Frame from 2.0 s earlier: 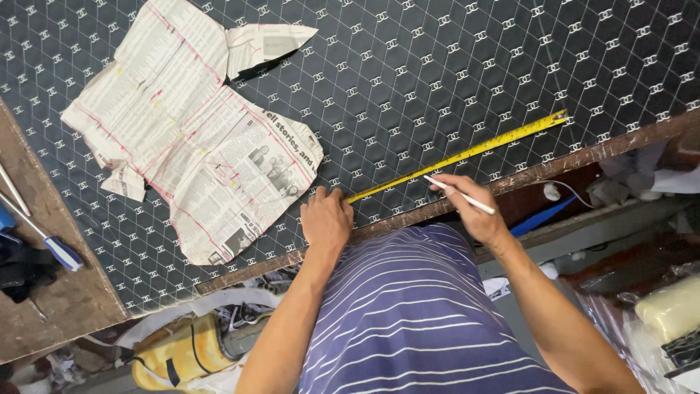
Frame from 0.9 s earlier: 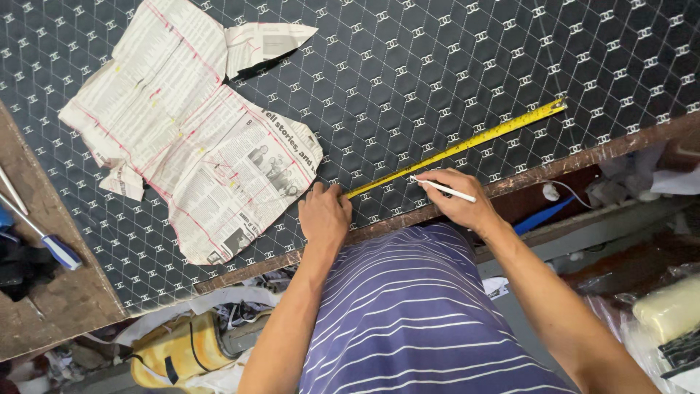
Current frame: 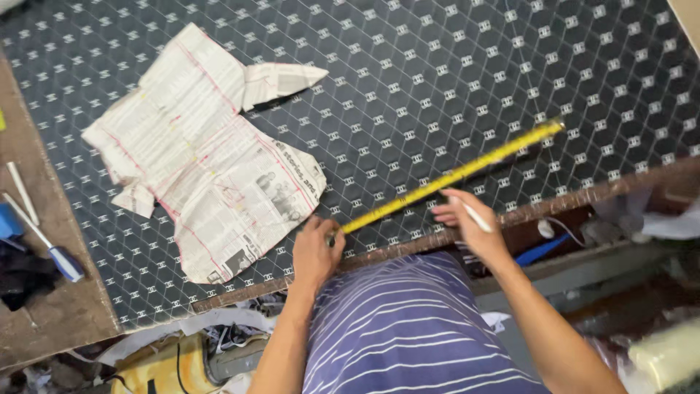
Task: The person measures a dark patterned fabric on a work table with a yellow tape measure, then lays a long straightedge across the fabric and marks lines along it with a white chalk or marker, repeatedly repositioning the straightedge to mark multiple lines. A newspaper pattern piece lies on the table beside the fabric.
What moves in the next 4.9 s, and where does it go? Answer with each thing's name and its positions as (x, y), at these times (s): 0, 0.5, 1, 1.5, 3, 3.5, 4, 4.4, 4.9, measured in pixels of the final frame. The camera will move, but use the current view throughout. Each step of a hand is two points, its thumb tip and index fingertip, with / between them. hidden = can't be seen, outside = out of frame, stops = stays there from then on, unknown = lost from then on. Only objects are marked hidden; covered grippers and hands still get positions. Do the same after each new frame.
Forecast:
yellow tape measure with chrome case: (443, 183) (440, 198) (448, 206) (457, 215) (414, 49) stops
white marking pencil: (472, 214) (492, 152) (489, 171) (487, 193) outside stops
left hand: (341, 234)/(338, 230) (399, 238)/(376, 193) (403, 191)/(364, 144) (487, 215)/(448, 154) (332, 93)/(325, 92) stops
right hand: (454, 200)/(446, 192) (485, 134)/(468, 145) (414, 120)/(411, 120) (470, 211)/(459, 200) (496, 13)/(503, 6) (497, 8)/(504, 3) (497, 11)/(503, 6) (496, 12)/(501, 5) (495, 8)/outside

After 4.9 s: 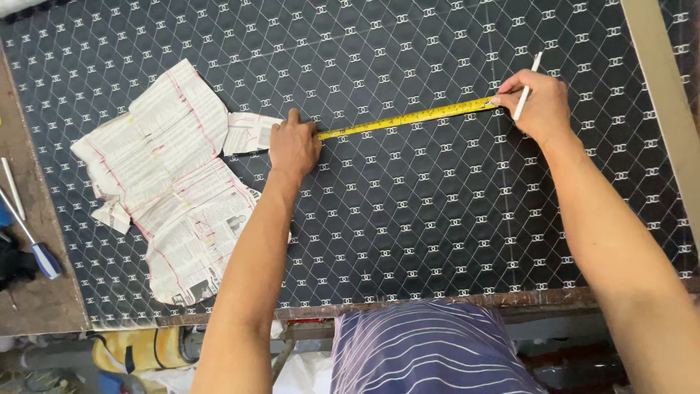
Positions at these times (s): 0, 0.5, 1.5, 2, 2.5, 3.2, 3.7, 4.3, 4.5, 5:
yellow tape measure with chrome case: (399, 120) (398, 119) hidden hidden (140, 228) (167, 227) stops
white marking pencil: (527, 86) (521, 90) hidden hidden hidden (405, 328) (366, 334) stops
long tan straightedge: (663, 98) (663, 98) hidden hidden (536, 198) (304, 239) (193, 311) (208, 280) (211, 288) (224, 323)
newspaper pattern piece: (175, 184) (175, 184) (175, 184) (172, 189) (115, 203) (121, 196) stops
left hand: (316, 137)/(313, 134) (316, 137)/(314, 133) (339, 221)/(314, 181) (252, 202)/(212, 173) (187, 200)/(154, 181) (272, 191)/(243, 157) (336, 190)/(315, 140) (352, 182)/(340, 124) (350, 185)/(339, 126) (346, 205)/(335, 126)

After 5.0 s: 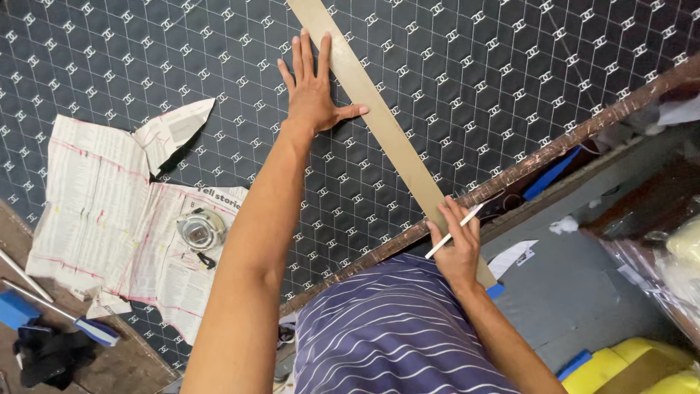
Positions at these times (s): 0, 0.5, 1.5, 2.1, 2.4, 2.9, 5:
long tan straightedge: (380, 120) (374, 109) (369, 99) (369, 100) (375, 111) (379, 117) hidden

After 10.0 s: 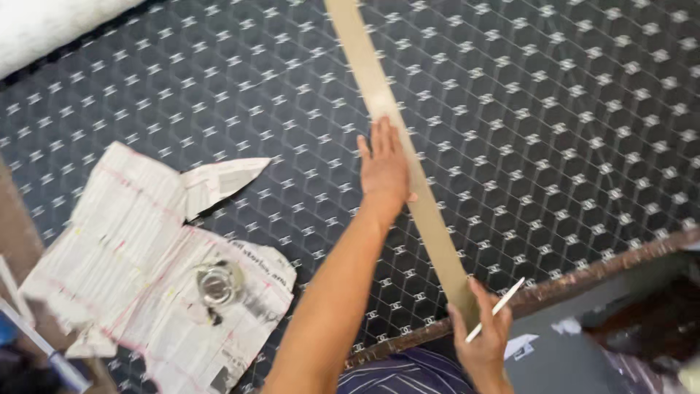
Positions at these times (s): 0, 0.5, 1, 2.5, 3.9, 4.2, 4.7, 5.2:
white marking pencil: (495, 310) (497, 331) (492, 327) (497, 328) (462, 235) (524, 355) (442, 189) (400, 71)
long tan straightedge: (413, 175) (418, 203) (414, 194) (427, 219) (430, 218) (432, 223) (429, 218) (410, 169)
left hand: (411, 202)/(392, 124) (409, 202)/(385, 122) (408, 201)/(384, 119) (433, 242)/(401, 156) (427, 236)/(405, 158) (431, 237)/(408, 159) (420, 211)/(407, 160) (429, 236)/(406, 163)
right hand: (451, 303)/(472, 277) (455, 322)/(478, 303) (453, 319)/(474, 300) (455, 320)/(476, 302) (461, 244)/(455, 220) (516, 351)/(508, 326) (438, 196)/(434, 174) (398, 81)/(394, 58)

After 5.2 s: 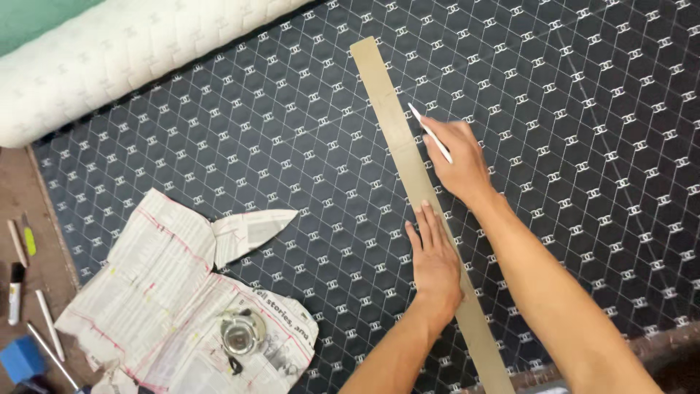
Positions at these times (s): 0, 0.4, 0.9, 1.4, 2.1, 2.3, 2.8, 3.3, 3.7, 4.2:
white marking pencil: (431, 134) (412, 111) (465, 208) (512, 309) outside outside (644, 368) (627, 365) (637, 352) (646, 359)
long tan straightedge: (437, 224) (440, 235) (447, 242) (453, 267) (431, 243) (374, 216) (374, 242) (382, 284) (382, 285) (379, 280)
left hand: (456, 294)/(434, 218) (454, 296)/(432, 216) (453, 280)/(436, 215) (457, 299)/(435, 217) (437, 264)/(412, 181) (380, 210)/(355, 151) (455, 348)/(392, 329) (452, 339)/(388, 324) stops
right hand: (429, 143)/(426, 121) (409, 120)/(406, 101) (451, 212)/(454, 212) unknown

